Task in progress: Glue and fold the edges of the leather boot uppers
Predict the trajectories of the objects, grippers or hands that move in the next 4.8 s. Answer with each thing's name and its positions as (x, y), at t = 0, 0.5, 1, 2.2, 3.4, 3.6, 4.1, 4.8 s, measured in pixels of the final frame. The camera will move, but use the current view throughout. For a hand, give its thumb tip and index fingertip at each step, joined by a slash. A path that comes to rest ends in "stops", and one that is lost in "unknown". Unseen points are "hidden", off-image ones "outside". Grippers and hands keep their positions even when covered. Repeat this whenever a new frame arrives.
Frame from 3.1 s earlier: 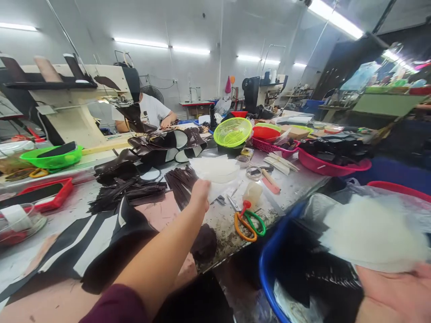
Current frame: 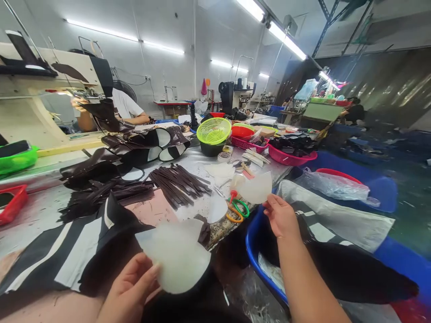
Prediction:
white half-moon reinforcement piece: (175, 256) (173, 286) hidden hidden hidden hidden (143, 294) (148, 297)
white half-moon reinforcement piece: (256, 188) (247, 202) (192, 247) (257, 186) (255, 197) stops
white half-moon reinforcement piece: hidden hidden hidden (170, 207) (160, 221) stops
white half-moon reinforcement piece: hidden hidden hidden hidden hidden hidden (221, 229) (191, 200)
left hand: (162, 263)/(157, 258) (158, 265)/(165, 264) (192, 276)/(197, 264) (163, 195)/(170, 194) outside/(155, 321) outside outside/(127, 302) (124, 307)/(140, 280)
right hand: (267, 194)/(268, 196) (259, 208)/(260, 204) (205, 261)/(202, 261) (262, 189)/(263, 192) outside outside (229, 226)/(231, 228) (182, 226)/(181, 224)

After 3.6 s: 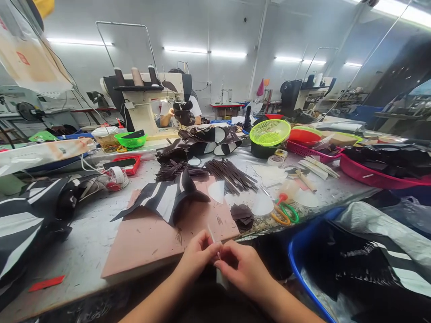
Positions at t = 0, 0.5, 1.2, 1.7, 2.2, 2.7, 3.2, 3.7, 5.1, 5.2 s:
black leather boot upper with white strips: (165, 199) (165, 199) (165, 199) (165, 199) (165, 199) (173, 206) (175, 208) (165, 201) (167, 205) (169, 204)
white half-moon reinforcement piece: hidden (210, 224) (211, 228) (219, 230) (140, 252) (142, 224) (139, 199) (159, 221) (216, 190) (223, 189)
white half-moon reinforcement piece: hidden (263, 216) (238, 185) stops
white half-moon reinforcement piece: hidden hidden hidden (220, 224) (215, 193) stops
left hand: (222, 243)/(214, 246) (198, 228)/(199, 225) (201, 224)/(205, 219) (217, 246)/(218, 254) (125, 241)/(118, 255) (142, 228)/(145, 220) (138, 202)/(145, 196) (164, 227)/(169, 223) (173, 258)/(175, 236) (182, 265)/(183, 240)
right hand: (219, 259)/(220, 259) (276, 207)/(277, 212) (234, 198)/(233, 197) (224, 235)/(222, 243) (215, 178)/(214, 178) (200, 224)/(186, 227) (197, 234)/(177, 230) (178, 237)/(176, 230) (218, 201)/(211, 205) (223, 198)/(215, 203)

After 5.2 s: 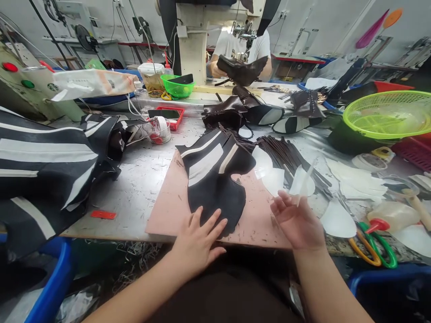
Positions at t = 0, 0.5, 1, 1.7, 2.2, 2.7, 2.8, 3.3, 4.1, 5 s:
black leather boot upper with white strips: (214, 175) (214, 173) (214, 173) (214, 173) (205, 173) (197, 173) (198, 169) (199, 165) (201, 171) (199, 174)
glue squeeze bottle with red nozzle: (392, 217) (392, 217) (392, 217) (392, 217) (396, 207) outside outside (341, 180) (277, 157) (260, 144)
white half-moon reinforcement piece: (303, 182) (224, 210) (220, 214) (216, 218) (201, 215) (186, 211) (185, 207) (181, 191) (186, 194) (190, 198)
left hand: (225, 250)/(228, 222) (208, 216)/(205, 212) (203, 212)/(195, 219) (204, 226)/(221, 214) unknown
right hand: (299, 195)/(280, 195) (238, 209)/(235, 212) (232, 214)/(240, 226) (223, 223)/(218, 206) (391, 190)/(402, 194) outside outside (365, 181)/(337, 167) (270, 157)/(276, 155) (253, 142)/(267, 137)

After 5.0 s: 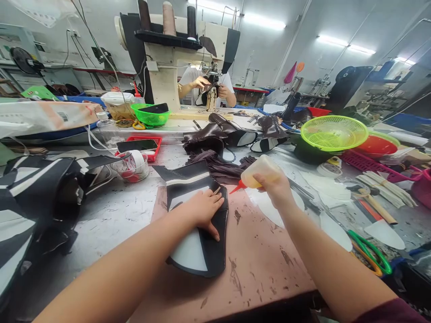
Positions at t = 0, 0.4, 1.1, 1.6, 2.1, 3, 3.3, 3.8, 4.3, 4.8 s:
black leather boot upper with white strips: (195, 215) (196, 214) (196, 213) (197, 212) (198, 210) (195, 225) (184, 259) (193, 269) (179, 262) (183, 242)
glue squeeze bottle with red nozzle: (258, 174) (256, 175) (257, 179) (259, 192) (263, 216) (359, 262) outside outside (400, 265) (301, 216)
white half-moon reinforcement piece: (190, 251) (191, 251) (189, 251) (192, 251) (194, 251) (186, 279) (144, 200) (151, 229) (135, 224) (133, 216)
left hand: (218, 239)/(224, 200) (218, 238)/(224, 200) (220, 238)/(224, 200) (221, 239)/(225, 200) (221, 239)/(226, 201) (206, 231)/(202, 208) (147, 253)/(174, 264) (253, 319)/(258, 271) (230, 275)/(230, 248) (231, 250)/(229, 233)
right hand: (252, 174)/(261, 165) (250, 175)/(259, 172) (252, 179)/(260, 177) (254, 190)/(260, 188) (258, 215)/(263, 213) (367, 259)/(336, 239) outside/(391, 241) outside/(390, 226) outside/(369, 236) (281, 215)/(284, 204)

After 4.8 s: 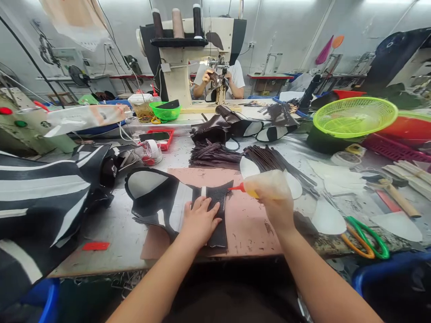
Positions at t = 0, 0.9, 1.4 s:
glue squeeze bottle with red nozzle: (266, 186) (259, 195) (261, 211)
right hand: (256, 188)/(265, 182) (249, 198)/(260, 189) (253, 215)/(263, 202)

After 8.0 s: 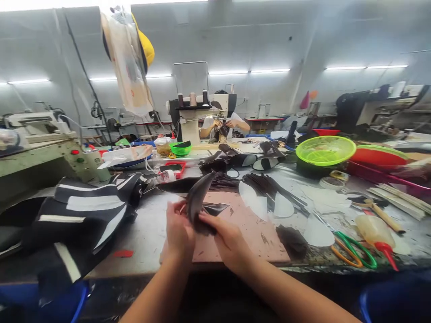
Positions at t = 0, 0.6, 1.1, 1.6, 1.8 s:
black leather boot upper with white strips: (197, 197) (192, 152) (206, 192) (209, 196) (209, 196)
white half-moon reinforcement piece: (247, 193) (246, 190) (251, 199) (208, 223) (210, 221)
right hand: (211, 239)/(190, 224) (251, 188)/(252, 189) (255, 202)/(254, 200) (220, 222)/(216, 226) (218, 226)/(217, 229)

